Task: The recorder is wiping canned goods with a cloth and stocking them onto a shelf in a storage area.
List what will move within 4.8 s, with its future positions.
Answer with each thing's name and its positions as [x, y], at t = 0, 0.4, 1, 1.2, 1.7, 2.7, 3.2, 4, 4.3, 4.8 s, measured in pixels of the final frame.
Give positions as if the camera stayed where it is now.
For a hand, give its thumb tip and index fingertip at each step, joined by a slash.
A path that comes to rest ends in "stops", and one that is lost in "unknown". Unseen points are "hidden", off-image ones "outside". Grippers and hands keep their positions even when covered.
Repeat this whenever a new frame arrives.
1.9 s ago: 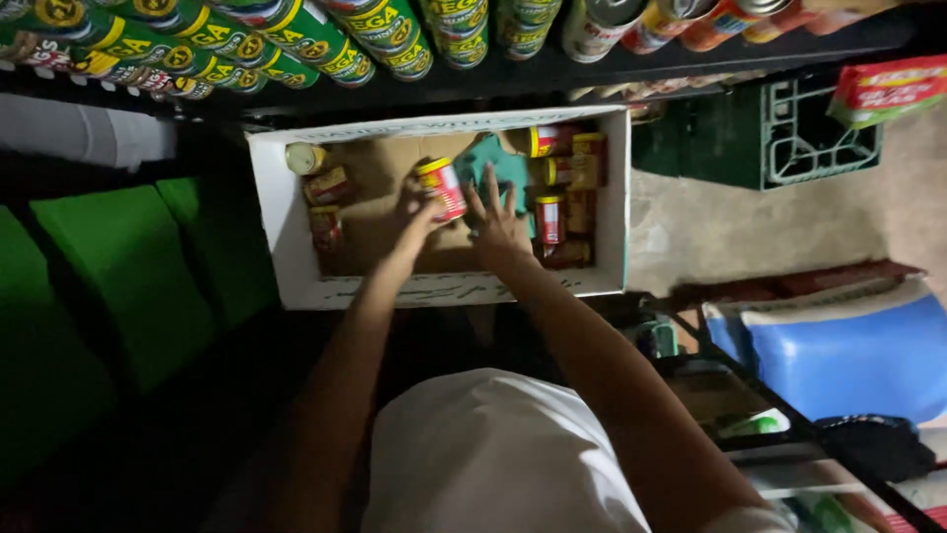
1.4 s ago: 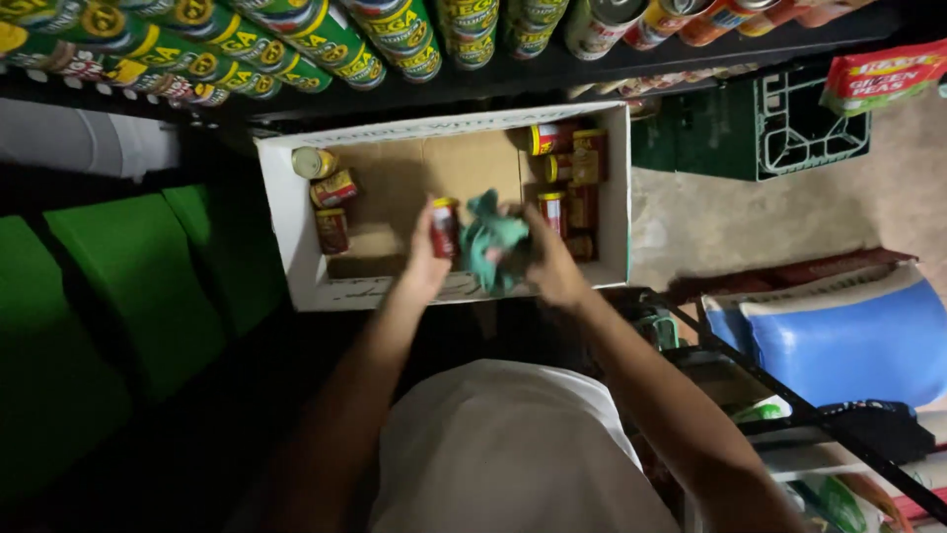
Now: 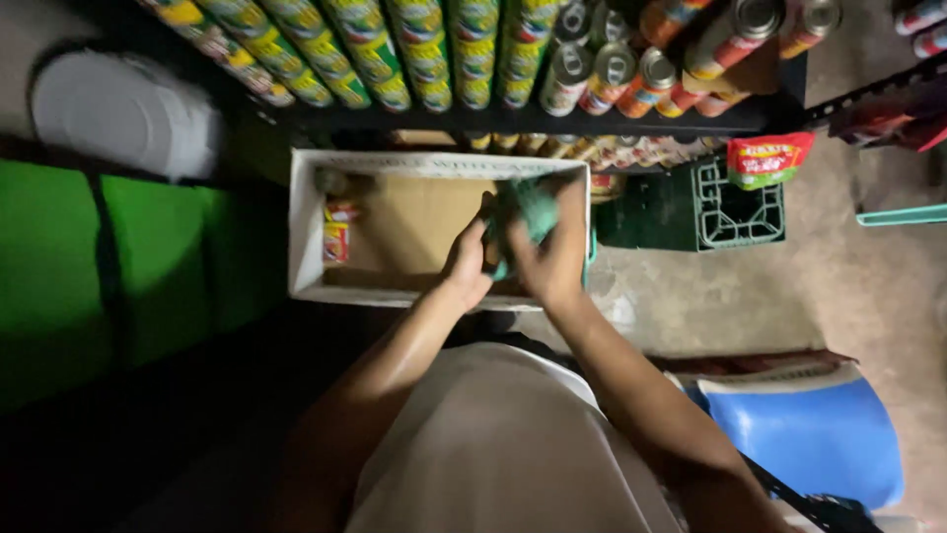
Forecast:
teal cleaning cloth: [525, 218] [442, 248] [353, 247] [369, 262] [550, 289] [467, 286] [485, 302] [530, 279] [499, 306] [455, 267]
red sardine can with yellow rim: [493, 244] [472, 238] [435, 226] [463, 157] [540, 164] [452, 160] [479, 191] [488, 207] [461, 200] [480, 202]
left hand: [482, 206]/[506, 213] [456, 206]/[475, 211] [438, 182]/[460, 200] [436, 126]/[479, 137] [515, 146]/[535, 140] [427, 144]/[458, 134] [469, 191]/[478, 177] [480, 199]/[485, 183] [479, 211]/[452, 178] [502, 239]/[473, 176]
right hand: [515, 223]/[535, 194] [462, 244]/[483, 216] [450, 201]/[487, 179] [434, 230]/[470, 186] [523, 226]/[560, 185] [493, 249]/[506, 231] [513, 257]/[516, 239] [521, 240]/[534, 227] [495, 269]/[504, 257] [508, 254]/[530, 203]

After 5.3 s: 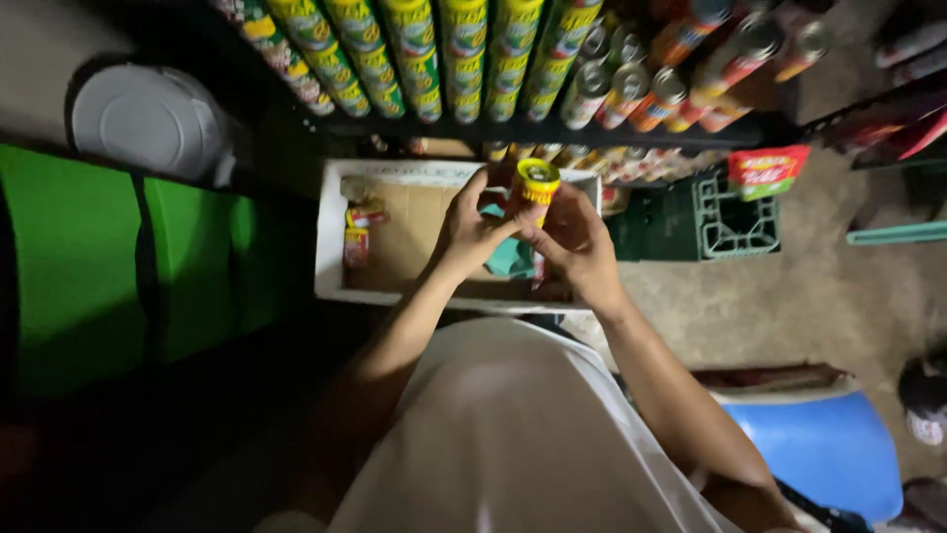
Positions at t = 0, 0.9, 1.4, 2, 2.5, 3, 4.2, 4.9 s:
teal cleaning cloth: [506, 252] [506, 252] [506, 252] [506, 252] [506, 252] [506, 252] [506, 252] [484, 231]
red sardine can with yellow rim: [534, 192] outside outside outside outside hidden hidden hidden
red sardine can with yellow rim: [539, 269] [539, 269] [539, 269] [539, 269] [539, 269] hidden [496, 277] [464, 283]
left hand: [539, 209]/[515, 172] outside outside outside outside [455, 213]/[469, 210] [486, 262]/[469, 266] [477, 297]/[464, 275]
right hand: [526, 232]/[543, 185] outside outside outside outside [524, 280]/[532, 244] [502, 288]/[495, 287] [496, 263]/[520, 262]

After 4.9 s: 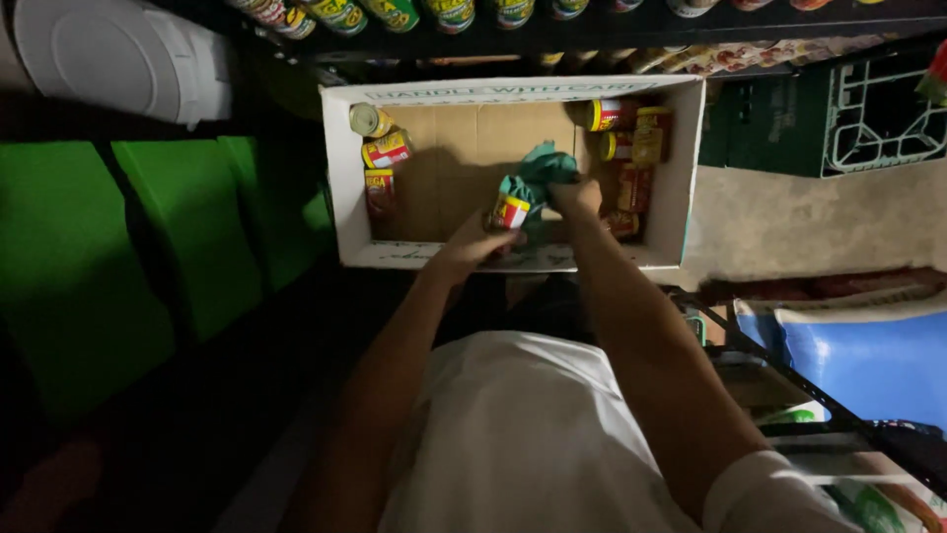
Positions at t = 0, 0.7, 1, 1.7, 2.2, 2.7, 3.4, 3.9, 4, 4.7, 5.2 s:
teal cleaning cloth: [542, 175] [696, 149] [861, 134] [670, 220] [664, 243] [704, 313] [697, 335] [665, 333] [719, 230] [684, 356] [742, 282]
red sardine can with yellow rim: [509, 218] [488, 178] [527, 175] [540, 193] [547, 178] [585, 111] [612, 91] [611, 114] [596, 150] [617, 111] [609, 115]
left hand: [525, 238]/[509, 205] [493, 185]/[503, 161] [525, 153]/[541, 146] [528, 174]/[575, 159] [551, 160]/[578, 150] [566, 91]/[583, 79] [587, 71]/[611, 64] [588, 72]/[623, 94] [590, 76]/[633, 89] [581, 72]/[618, 88] [588, 65]/[626, 78]
right hand: [546, 180]/[575, 177] [736, 144]/[795, 113] [811, 163]/[944, 124] [671, 184]/[715, 132] [648, 188]/[645, 188] [617, 236]/[621, 178] [628, 257]/[627, 227] [626, 264]/[612, 234] [656, 188]/[665, 155] [633, 257]/[604, 222] [649, 200]/[674, 176]

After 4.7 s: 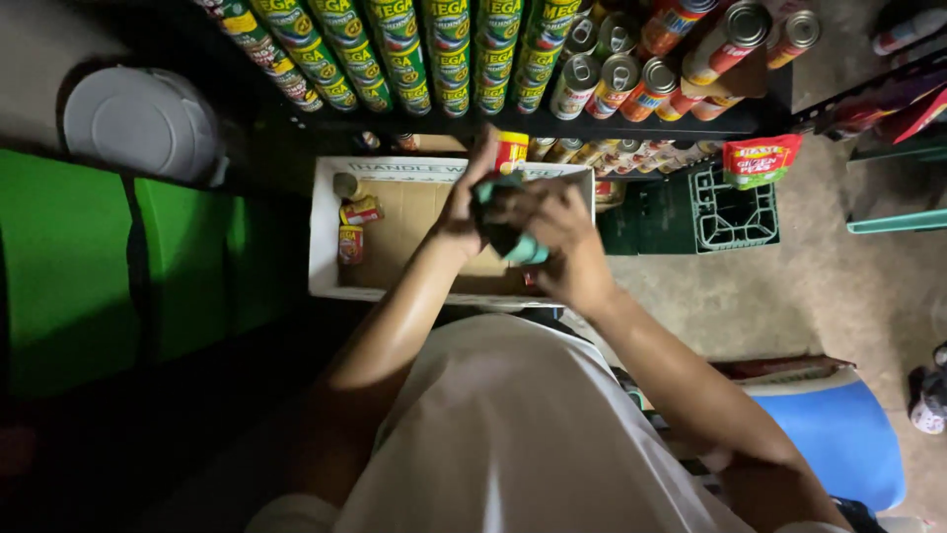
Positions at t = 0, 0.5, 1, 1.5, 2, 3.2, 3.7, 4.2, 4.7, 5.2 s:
teal cleaning cloth: [506, 219] [551, 189] [579, 164] [567, 195] [588, 190] [599, 197] [597, 196] [587, 220] [584, 224] [594, 223]
red sardine can with yellow rim: [509, 157] [508, 164] [508, 176] [501, 148] [502, 149] [527, 171] [519, 182] [555, 198] stops
left hand: [481, 130]/[514, 149] [490, 132]/[520, 144] [487, 128]/[521, 145] [499, 145]/[512, 146] [502, 154]/[512, 149] [522, 193]/[555, 153] [518, 202]/[544, 156] [551, 206]/[534, 143] [507, 148]/[469, 36] [487, 133]/[450, 27]
right hand: [530, 260]/[500, 222] [532, 209]/[540, 184] [547, 194]/[548, 146] [535, 220]/[539, 183] [545, 213]/[559, 176] [542, 233]/[552, 204] [553, 238]/[566, 196] [522, 243]/[542, 216] [524, 255]/[543, 226] [529, 246]/[547, 218]

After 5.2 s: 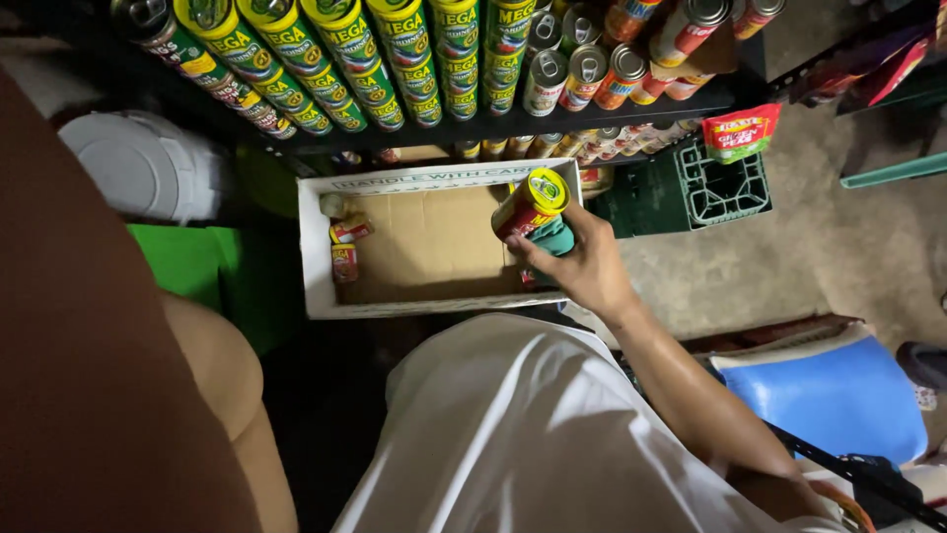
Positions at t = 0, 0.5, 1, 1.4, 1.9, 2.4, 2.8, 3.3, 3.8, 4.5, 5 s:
teal cleaning cloth: [552, 238] [550, 231] [535, 233] [443, 214] [443, 214] [443, 214] [443, 214] [443, 214] [443, 214] [443, 214] [432, 222]
red sardine can with yellow rim: [530, 204] [525, 195] [488, 195] [465, 193] [504, 120] hidden hidden hidden hidden hidden hidden
red sardine can with yellow rim: hidden hidden hidden [545, 196] [545, 196] [545, 196] [545, 196] [545, 196] [526, 192] [518, 191] [396, 266]
left hand: [448, 145]/[395, 41] [419, 181]/[348, 77] [492, 207]/[481, 149] [460, 182]/[455, 146] [508, 141]/[493, 59] outside outside outside [476, 265]/[478, 256] [462, 277]/[467, 275] [402, 249]/[400, 259]
right hand: [511, 250]/[526, 220] [505, 244]/[525, 211] [488, 241]/[515, 235] [489, 238]/[511, 188] [498, 168]/[517, 100] unknown

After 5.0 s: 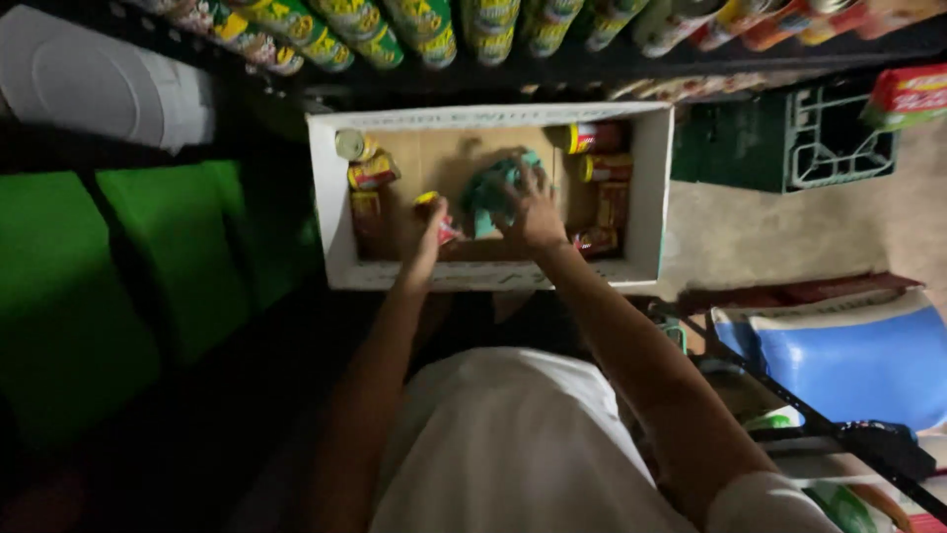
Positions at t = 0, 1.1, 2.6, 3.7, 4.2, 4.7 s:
teal cleaning cloth: [497, 192] outside outside outside outside [905, 408]
red sardine can with yellow rim: [438, 218] [893, 292] hidden [716, 162] [739, 168] [683, 160]
left hand: [446, 198]/[441, 207] [850, 217]/[849, 224] [750, 183]/[756, 109] [598, 77]/[702, 81] [682, 100]/[672, 62] [619, 125]/[635, 97]
right hand: [496, 217]/[496, 184] [748, 336]/[789, 347] [822, 256]/[924, 259] [733, 281]/[780, 223] [717, 263]/[763, 237] [691, 249]/[731, 222]

